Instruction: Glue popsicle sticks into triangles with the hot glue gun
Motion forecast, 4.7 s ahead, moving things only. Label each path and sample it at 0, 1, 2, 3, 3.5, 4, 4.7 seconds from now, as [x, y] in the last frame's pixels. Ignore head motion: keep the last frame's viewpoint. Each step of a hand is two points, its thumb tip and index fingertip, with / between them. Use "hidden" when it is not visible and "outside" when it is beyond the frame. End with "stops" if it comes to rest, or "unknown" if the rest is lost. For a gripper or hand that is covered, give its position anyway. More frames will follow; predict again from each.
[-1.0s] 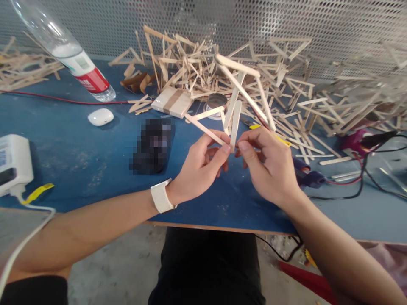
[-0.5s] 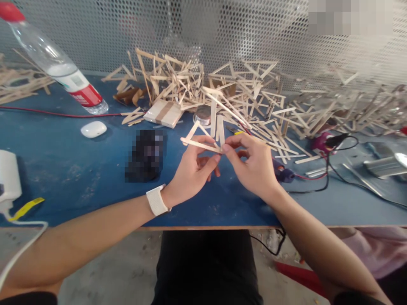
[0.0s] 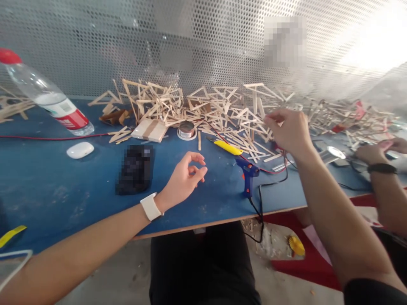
glued popsicle stick triangle structure: [262, 106] [254, 101] [263, 112] stops
left hand: [208, 168]/[203, 162] [206, 172]/[205, 165] [209, 174]/[207, 166] [210, 174]/[207, 167] [209, 174]/[208, 168] [209, 179]/[209, 177] [209, 179]/[209, 178]
right hand: [264, 119]/[262, 121] [255, 109]/[252, 111] [268, 126]/[265, 126] [272, 130]/[276, 126] [259, 153]/[260, 152] [254, 163]/[253, 162] [249, 156]/[249, 156]

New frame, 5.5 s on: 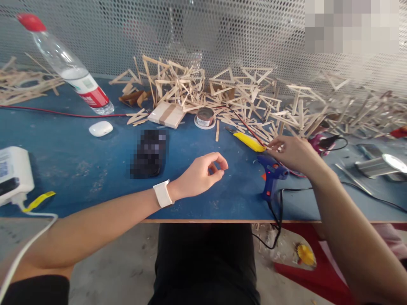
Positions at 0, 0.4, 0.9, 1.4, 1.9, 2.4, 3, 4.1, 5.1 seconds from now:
wooden popsicle stick: hidden hidden hidden hidden hidden hidden hidden [277, 138] [221, 153]
wooden popsicle stick: hidden hidden hidden hidden hidden hidden hidden [281, 135] [223, 147]
wooden popsicle stick: hidden hidden hidden hidden hidden hidden hidden [286, 137] [234, 148]
right hand: [270, 149]/[269, 147] [271, 147]/[265, 135] [268, 147]/[274, 141] [276, 146]/[272, 144] [274, 144]/[276, 147] [272, 144]/[275, 145] [276, 137]/[276, 137] [283, 128]/[269, 135] [314, 93]/[311, 93]

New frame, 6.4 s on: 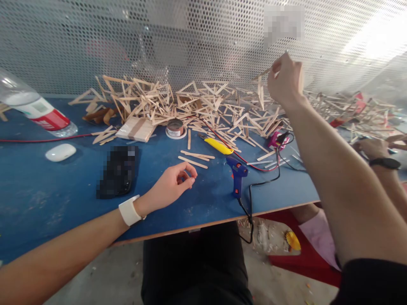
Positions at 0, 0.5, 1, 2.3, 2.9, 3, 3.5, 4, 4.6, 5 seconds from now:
glued popsicle stick triangle structure: [263, 86] [240, 101] [212, 122] [246, 56] [255, 79] [249, 80] [236, 82] [256, 85] [252, 84] [250, 86]
right hand: [273, 74]/[269, 70] [246, 88]/[249, 80] [205, 117]/[211, 108] [243, 37]/[252, 39] [252, 62]/[252, 59] [244, 60]/[244, 59] [236, 63]/[234, 62] [257, 67]/[256, 66] [252, 69]/[250, 69] [250, 72]/[248, 70]

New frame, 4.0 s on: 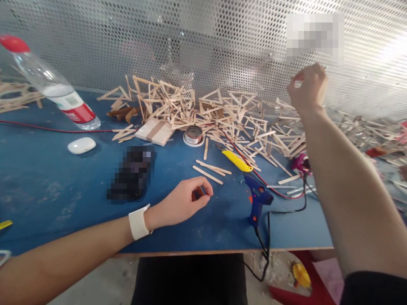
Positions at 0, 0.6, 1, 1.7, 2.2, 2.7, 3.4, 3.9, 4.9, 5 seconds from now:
blue hot glue gun: [258, 197] [258, 197] [258, 197] [258, 197] [258, 197] [258, 197] [260, 199] [273, 192] stops
wooden popsicle stick: [208, 175] [208, 175] [208, 175] [208, 175] [208, 175] [208, 175] [208, 175] [211, 179] [209, 194] [207, 201]
wooden popsicle stick: [210, 168] [210, 168] [210, 168] [210, 168] [210, 168] [210, 168] [210, 168] [210, 168] [212, 190] [211, 197]
wooden popsicle stick: [221, 169] [221, 169] [221, 169] [221, 169] [221, 169] [221, 169] [221, 169] [221, 169] [219, 193] [218, 201]
left hand: [210, 197]/[209, 197] [210, 196]/[209, 197] [210, 197]/[209, 198] [212, 196]/[210, 196] [212, 197]/[210, 196] [212, 198]/[211, 198] [210, 199]/[211, 200] [206, 189]/[215, 188] [202, 183]/[210, 186] [203, 187]/[211, 194]
right hand: [293, 81]/[292, 80] [286, 82]/[284, 81] [284, 85]/[282, 82] [298, 131]/[303, 130] [296, 132]/[297, 132] [285, 136]/[288, 137] [248, 213]/[265, 217] [267, 204]/[278, 206] [259, 200]/[266, 204] [259, 202]/[266, 205]

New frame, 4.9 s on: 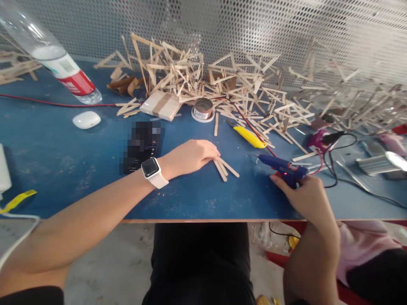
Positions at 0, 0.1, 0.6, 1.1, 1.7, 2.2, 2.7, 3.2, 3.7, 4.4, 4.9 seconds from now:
blue hot glue gun: [285, 169] [284, 168] [277, 166] stops
wooden popsicle stick: [219, 169] [217, 176] [218, 182] [215, 182] [214, 176] [215, 176] [216, 176] [216, 176] [215, 177] [209, 176] [204, 174]
wooden popsicle stick: [223, 166] [221, 172] [221, 179] [218, 179] [218, 170] [220, 175] [288, 158] hidden hidden hidden hidden
wooden popsicle stick: [230, 168] [229, 176] [227, 186] [222, 186] [227, 170] [228, 176] stops
wooden popsicle stick: hidden hidden hidden hidden hidden hidden hidden hidden [274, 127] [293, 134] [244, 154]
left hand: [213, 158]/[221, 162] [214, 162]/[222, 169] [214, 168]/[219, 177] [213, 165]/[216, 175] [207, 158]/[217, 154] [216, 165]/[216, 160] [219, 168]/[222, 156] [220, 168]/[223, 156] [220, 168]/[222, 157] [217, 173]/[221, 158] [210, 168]/[215, 158]
right hand: [271, 175]/[277, 179] [272, 177]/[277, 180] [265, 172]/[271, 177] [245, 188]/[246, 186] [234, 180]/[231, 179] [221, 185]/[221, 174] [307, 173]/[309, 172] [282, 145]/[276, 140] [274, 127]/[270, 129] [305, 119]/[312, 121] [246, 137]/[255, 134]

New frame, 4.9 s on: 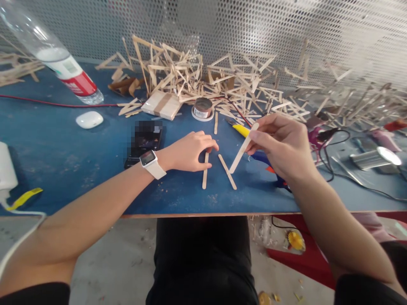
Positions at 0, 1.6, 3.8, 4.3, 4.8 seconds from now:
wooden popsicle stick: [205, 170] [216, 176] [219, 185] stops
left hand: [211, 164]/[215, 155] [207, 161]/[205, 158] [214, 177]/[214, 176] [214, 177]/[213, 177] [214, 177]/[216, 179]
right hand: [245, 133]/[253, 130] [269, 178]/[282, 179] unknown

